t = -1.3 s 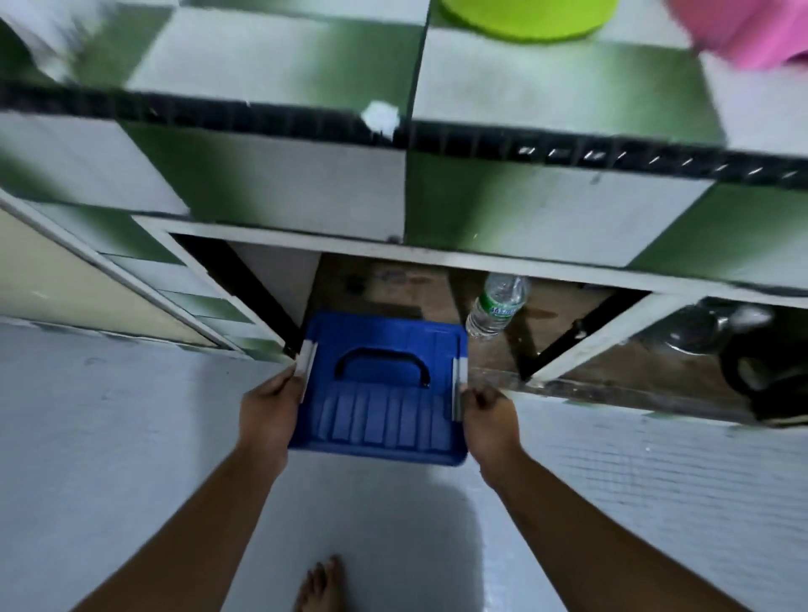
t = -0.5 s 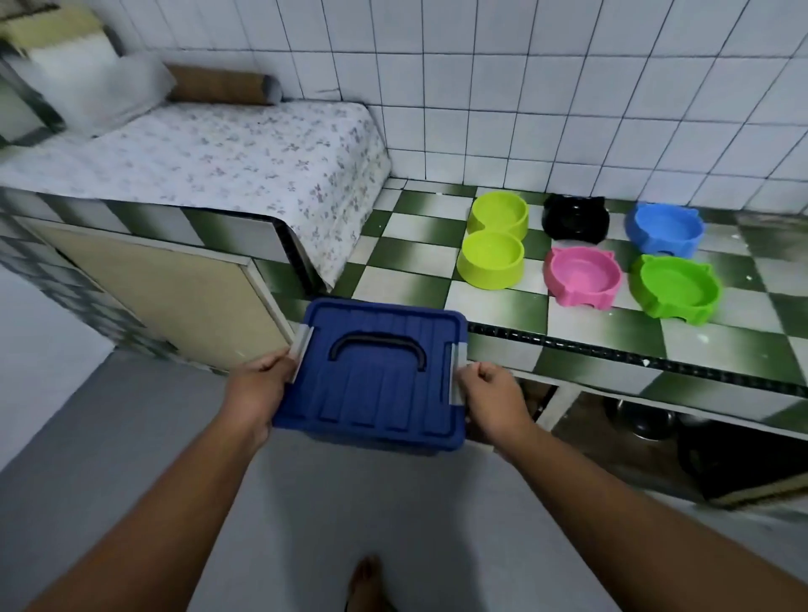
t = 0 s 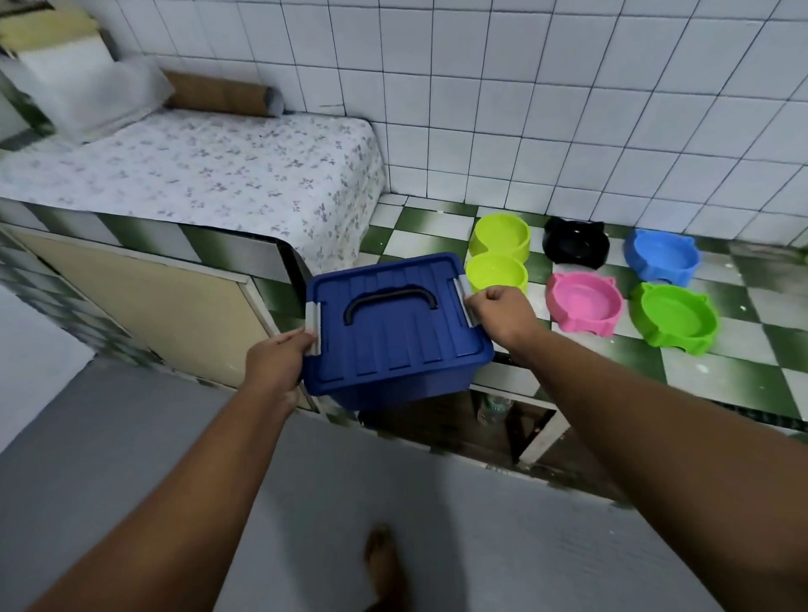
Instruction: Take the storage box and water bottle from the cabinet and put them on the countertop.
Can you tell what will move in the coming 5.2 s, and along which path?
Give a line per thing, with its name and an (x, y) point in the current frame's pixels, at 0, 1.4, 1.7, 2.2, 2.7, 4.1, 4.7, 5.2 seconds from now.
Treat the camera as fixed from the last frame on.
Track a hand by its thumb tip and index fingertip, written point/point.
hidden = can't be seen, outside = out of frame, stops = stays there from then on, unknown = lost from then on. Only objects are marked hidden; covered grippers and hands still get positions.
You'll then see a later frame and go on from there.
blue plastic storage box: (396, 353) (402, 271) (402, 271) (404, 269) (398, 268) stops
blue box lid with black handle: (394, 323) (400, 255) (401, 254) (402, 249) stops
left hand: (313, 333)/(313, 332) (397, 277)/(394, 279) (398, 274)/(397, 276) (398, 273)/(400, 284) (402, 234)/(405, 241) (486, 443)/(487, 442) (489, 427)/(477, 407) (499, 428)/(496, 407)
right hand: (470, 299)/(480, 316) (425, 200)/(422, 202) (425, 198)/(420, 198) (425, 196)/(419, 185) (419, 216)/(421, 201) (519, 453)/(517, 450) (503, 400)/(514, 394) (497, 394)/(500, 387)

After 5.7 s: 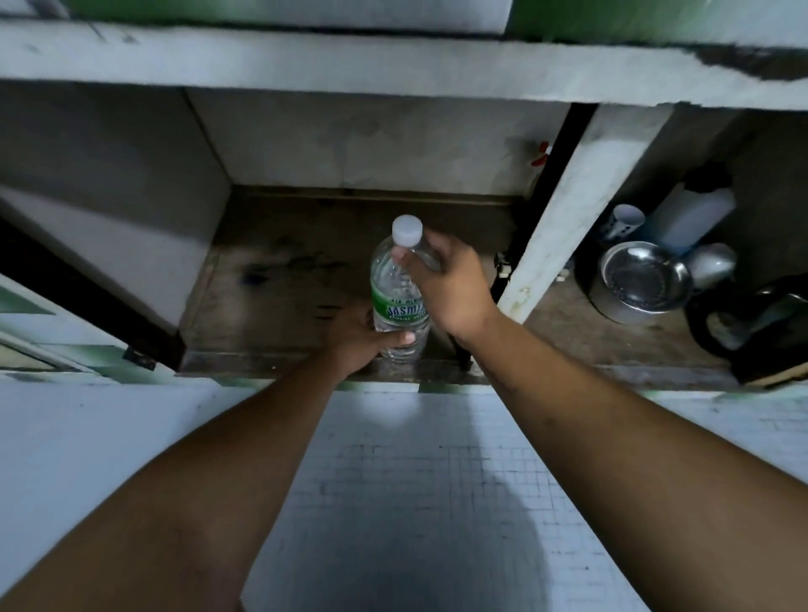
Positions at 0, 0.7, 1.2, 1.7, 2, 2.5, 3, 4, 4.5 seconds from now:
clear water bottle with green label: (401, 294) (485, 262) hidden hidden hidden hidden outside outside outside
left hand: (418, 339)/(402, 307) (517, 383)/(470, 300) unknown
right hand: (399, 250)/(401, 240) outside unknown

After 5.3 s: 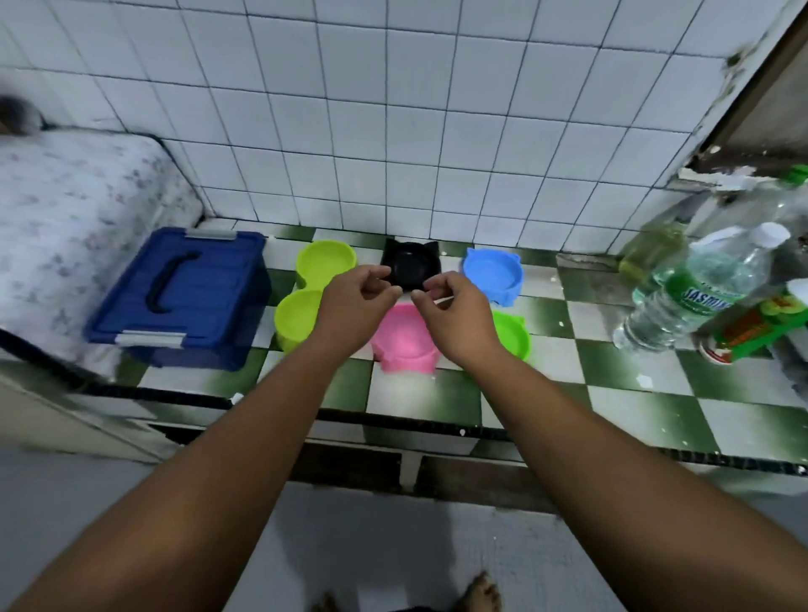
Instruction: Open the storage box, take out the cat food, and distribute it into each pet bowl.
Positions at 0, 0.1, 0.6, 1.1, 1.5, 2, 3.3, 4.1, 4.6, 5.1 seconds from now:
left hand: (398, 292)/(388, 277) (363, 294)/(359, 279) (254, 283)/(254, 272) (182, 284)/(181, 271) (135, 297)/(142, 290) (150, 326)/(143, 350) (153, 325)/(154, 342) (151, 323)/(145, 333) (144, 346)/(152, 346) (132, 343)/(138, 350)
right hand: (414, 291)/(424, 288) (382, 291)/(392, 288) (274, 272)/(284, 271) (199, 257)/(207, 255) (164, 246)/(171, 246) (167, 242)/(165, 245) (218, 232)/(216, 230) (215, 231)/(213, 229) (213, 221)/(218, 227) (213, 219)/(220, 227)

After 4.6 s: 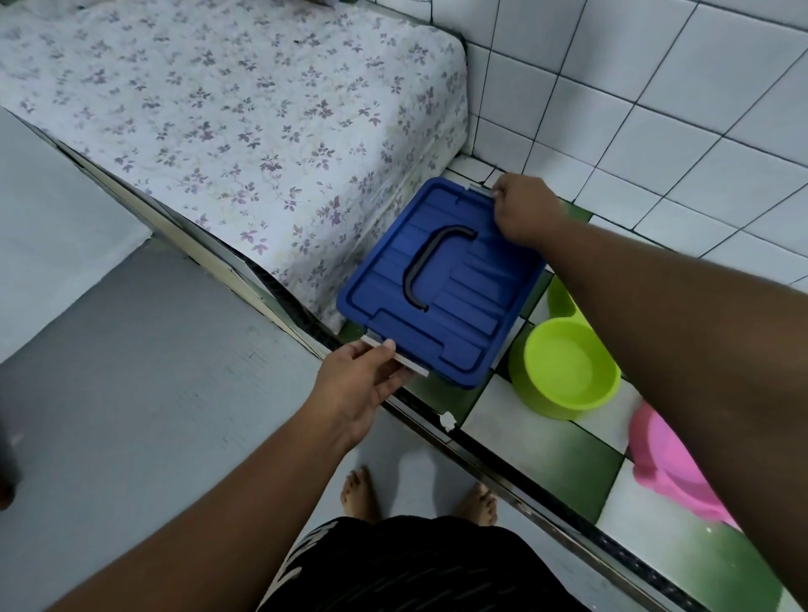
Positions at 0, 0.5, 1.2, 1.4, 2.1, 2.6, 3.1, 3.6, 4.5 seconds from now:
blue box lid with black handle: (441, 280) (441, 280) (442, 280) (444, 281) (442, 252) (349, 165) (256, 132) stops
teal cat food bag with white stripe: hidden hidden hidden hidden hidden (470, 280) (470, 280) (470, 280) (461, 265)
left hand: (393, 346)/(396, 341) (383, 338)/(380, 336) (351, 285)/(346, 285) (350, 284)/(350, 287) (337, 250)/(337, 254) (236, 157)/(241, 163) (177, 140)/(176, 152) (181, 139)/(171, 146) (417, 273)/(424, 243)
right hand: (501, 190)/(498, 196) (503, 188)/(501, 196) (549, 224)/(553, 244) (554, 224)/(556, 243) (566, 189)/(564, 207) (490, 104)/(491, 123) (376, 84)/(395, 99) (350, 86)/(367, 109) (441, 293)/(468, 270)

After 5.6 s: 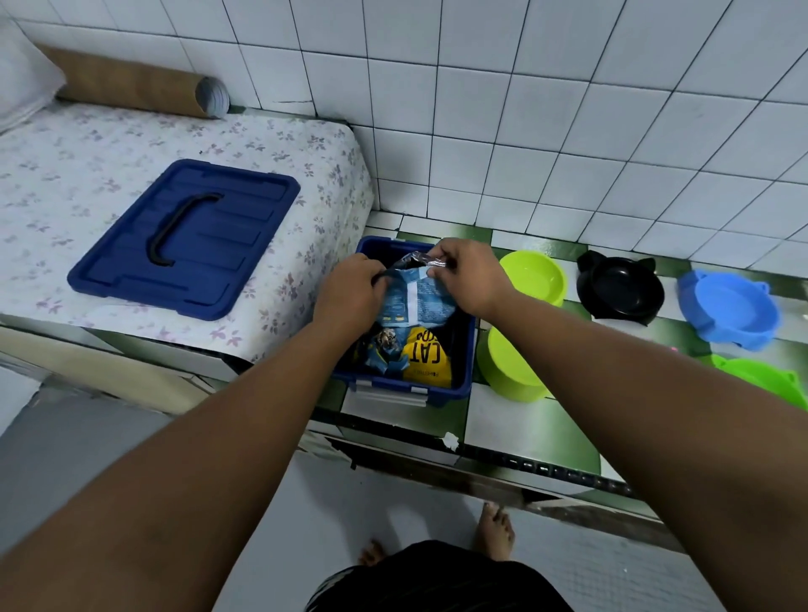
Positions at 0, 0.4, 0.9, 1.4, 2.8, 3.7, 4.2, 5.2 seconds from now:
teal cat food bag with white stripe: (414, 293) (414, 281) (406, 279) (417, 252) (532, 206) (676, 218) (728, 248) (682, 265)
left hand: (384, 277)/(384, 285) (388, 252)/(389, 261) (391, 251)/(394, 268) (392, 221)/(390, 229) (501, 182)/(503, 176) (690, 275)/(673, 238) (765, 295)/(752, 275) (744, 280)/(727, 293)
right hand: (432, 271)/(429, 264) (437, 235)/(454, 234) (453, 254)/(477, 230) (454, 225)/(452, 231) (653, 145)/(638, 164) outside outside (772, 196)/(768, 218)

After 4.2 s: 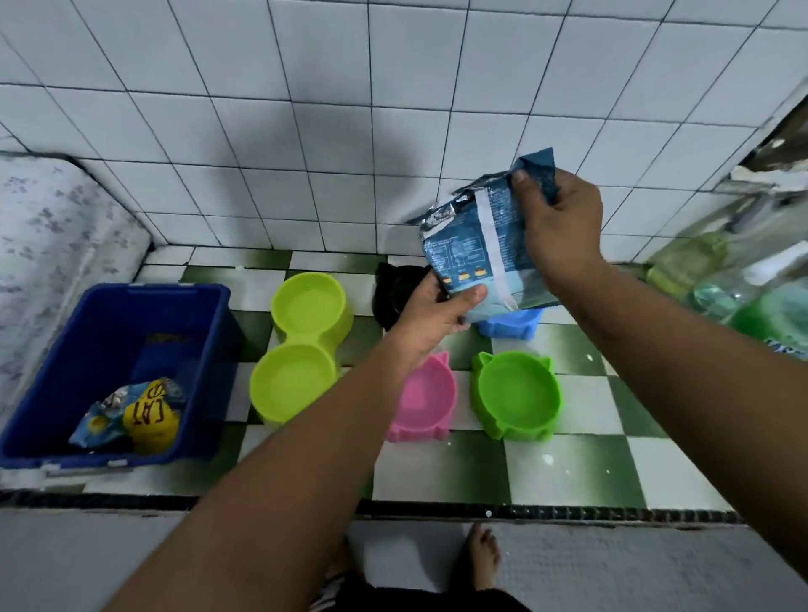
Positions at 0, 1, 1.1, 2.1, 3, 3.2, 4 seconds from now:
teal cat food bag with white stripe: (490, 246) (491, 258) (489, 258) (473, 264) (471, 268) stops
left hand: (480, 296)/(470, 278) (491, 278)/(493, 289) (488, 278)/(490, 287) (477, 268)/(485, 285) (470, 276)/(491, 284) (470, 275)/(490, 284) (471, 281)/(497, 291)
right hand: (520, 170)/(514, 195) (483, 200)/(489, 220) (478, 201)/(483, 219) (450, 206)/(463, 224) (441, 214)/(461, 228) (438, 214)/(457, 229) (438, 222)/(459, 238)

